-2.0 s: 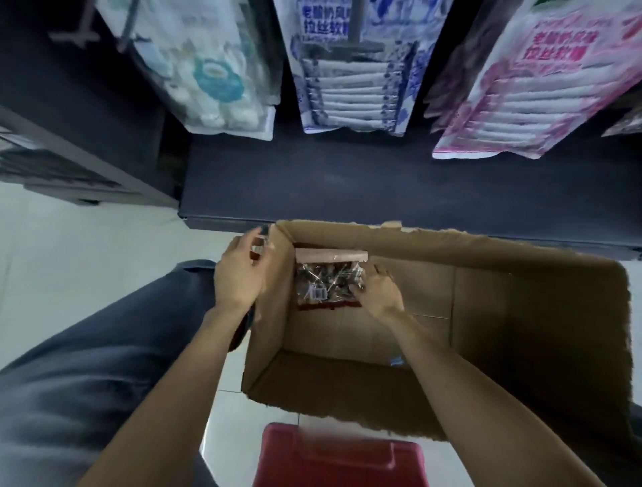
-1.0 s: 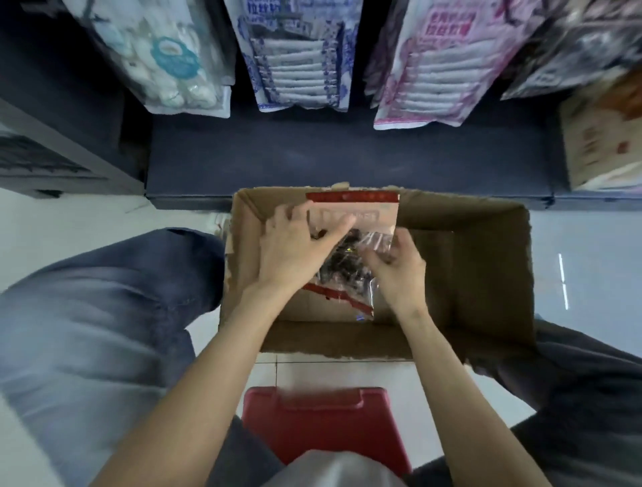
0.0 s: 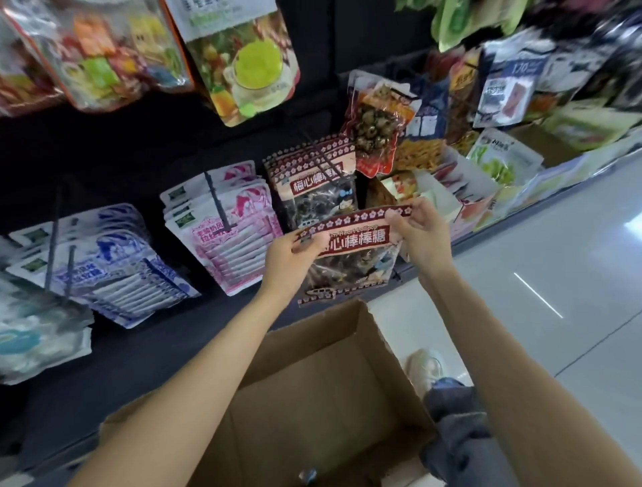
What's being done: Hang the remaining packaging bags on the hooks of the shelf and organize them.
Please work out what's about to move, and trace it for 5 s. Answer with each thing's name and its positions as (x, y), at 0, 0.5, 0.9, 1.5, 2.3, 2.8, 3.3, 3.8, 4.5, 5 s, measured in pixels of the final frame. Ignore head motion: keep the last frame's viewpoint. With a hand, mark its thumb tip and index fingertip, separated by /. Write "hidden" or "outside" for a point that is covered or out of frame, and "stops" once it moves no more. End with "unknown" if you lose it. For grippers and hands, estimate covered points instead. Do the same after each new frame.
red-trimmed plum lollipop bag: (348, 256) (343, 215) (343, 218) (331, 201) (329, 206) stops
bunch of white star gummy bags: (237, 50) (237, 50) (237, 50) (237, 50) (237, 50) (253, 49) (267, 61) (271, 72) stops
left hand: (327, 234)/(327, 238) (313, 187)/(305, 188) (310, 190)/(306, 195) (296, 178)/(308, 160) outside outside outside outside outside outside
right hand: (390, 211)/(400, 212) (369, 172)/(377, 171) (364, 172)/(372, 172) (347, 153)/(354, 148) outside outside outside outside outside outside

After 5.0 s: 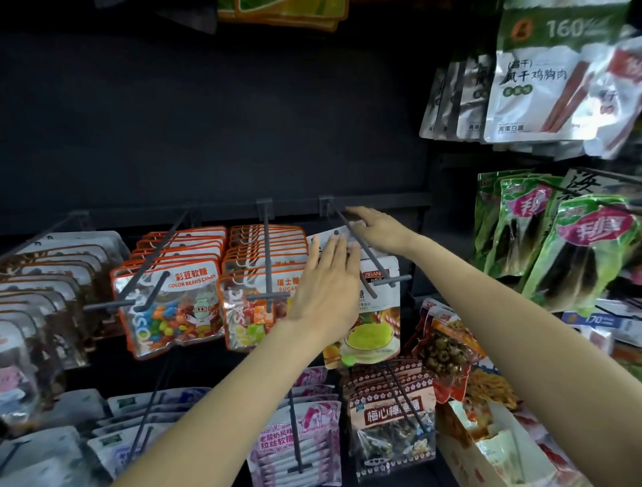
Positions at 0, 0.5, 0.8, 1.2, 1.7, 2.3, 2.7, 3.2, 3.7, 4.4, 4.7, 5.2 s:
bunch of white star gummy bags: (365, 301) (364, 298) (365, 296) (367, 297) (368, 300) (369, 296) (369, 302) (374, 313) (367, 297) (365, 299) (370, 307) (369, 306)
left hand: (353, 275)/(356, 228) (355, 277)/(343, 229) (354, 272)/(340, 221) (376, 277)/(344, 225) (376, 267)/(353, 226) (367, 278)/(362, 230) (369, 288)/(360, 230) (376, 278)/(364, 231) (368, 261)/(353, 233) (364, 245)/(347, 225) (364, 246)/(347, 225) (369, 258)/(355, 233)
right hand: (349, 223)/(345, 210) (360, 233)/(353, 236) (358, 207)/(349, 208) (333, 201)/(329, 198) (343, 204)/(341, 201) (363, 227)/(353, 216) (375, 241)/(366, 225) (386, 238)/(380, 205) (392, 269)/(377, 237) (380, 244)/(374, 230) (379, 240)/(373, 230) (365, 218)/(356, 223)

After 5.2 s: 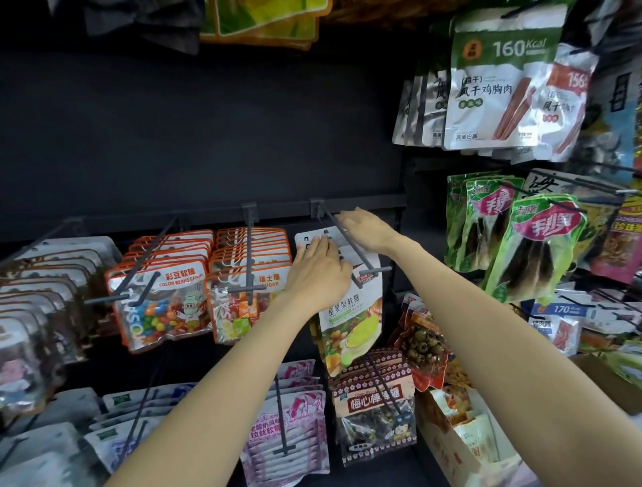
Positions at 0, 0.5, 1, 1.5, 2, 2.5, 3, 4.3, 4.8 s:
bunch of white star gummy bags: (347, 300) (346, 297) (346, 299) (348, 304) (350, 301) (328, 302) (328, 302) (345, 294) (343, 294)
left hand: (343, 255)/(332, 233) (342, 252)/(338, 232) (336, 244)/(335, 226) (341, 271)/(337, 262) (342, 281)/(339, 254) (170, 303)/(180, 275) (237, 353)/(235, 343) (335, 323)/(320, 278) (330, 319)/(320, 282)
right hand: (342, 219)/(334, 224) (327, 225)/(322, 228) (344, 209)/(339, 208) (365, 276)/(362, 264) (376, 261)/(365, 250) (338, 249)/(318, 238) (351, 313)/(343, 302) (370, 289)/(386, 254) (371, 292)/(388, 255)

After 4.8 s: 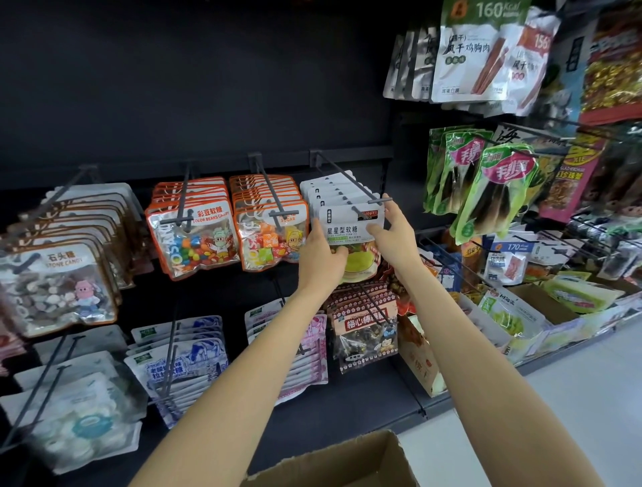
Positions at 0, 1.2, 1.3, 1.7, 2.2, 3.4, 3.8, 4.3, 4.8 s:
left hand: (339, 246)/(329, 218) (340, 237)/(316, 201) (339, 236)/(316, 200) (343, 235)/(321, 194) (253, 238)/(252, 202) (261, 200)/(255, 181) (259, 204)/(257, 189) (262, 200)/(257, 187) (264, 196)/(261, 191)
right hand: (371, 225)/(384, 195) (368, 223)/(377, 190) (370, 222)/(379, 189) (394, 219)/(400, 183) (326, 184)/(308, 173) (284, 212)/(278, 210) (286, 186)/(272, 186) stops

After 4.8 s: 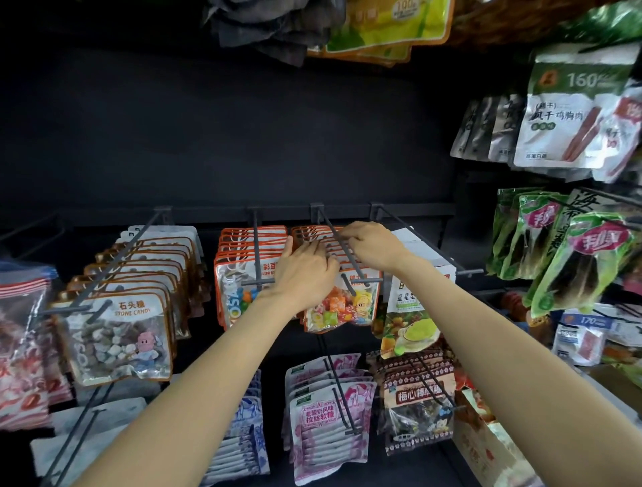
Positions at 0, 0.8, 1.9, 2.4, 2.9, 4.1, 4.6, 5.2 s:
left hand: (332, 252)/(326, 245) (336, 251)/(327, 240) (336, 251)/(327, 238) (336, 249)/(326, 238) (337, 248)/(325, 240) (333, 265)/(323, 244) (336, 262)/(325, 241) (323, 242)/(314, 219)
right hand: (351, 237)/(335, 238) (337, 231)/(332, 238) (332, 225)/(332, 232) (330, 224)/(329, 227) (328, 217)/(327, 221) (346, 241)/(339, 228) (340, 248)/(344, 233) (367, 221)/(363, 216)

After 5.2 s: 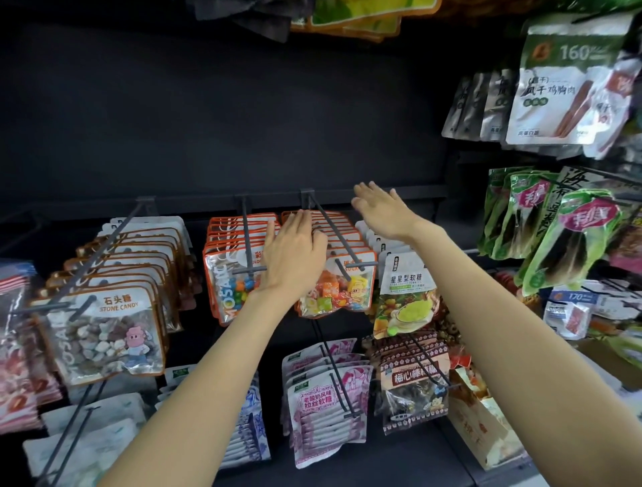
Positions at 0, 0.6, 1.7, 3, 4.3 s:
bunch of red color bean candy bags: (236, 269) (236, 269) (236, 269) (247, 273) (249, 273)
left hand: (315, 227)/(305, 204) (318, 236)/(304, 221) (319, 232)/(305, 214) (230, 254)/(231, 240) (225, 245)/(232, 227)
right hand: (360, 205)/(355, 200) (347, 229)/(348, 213) (349, 221)/(351, 208) (271, 261)/(258, 237) (264, 246)/(265, 249)

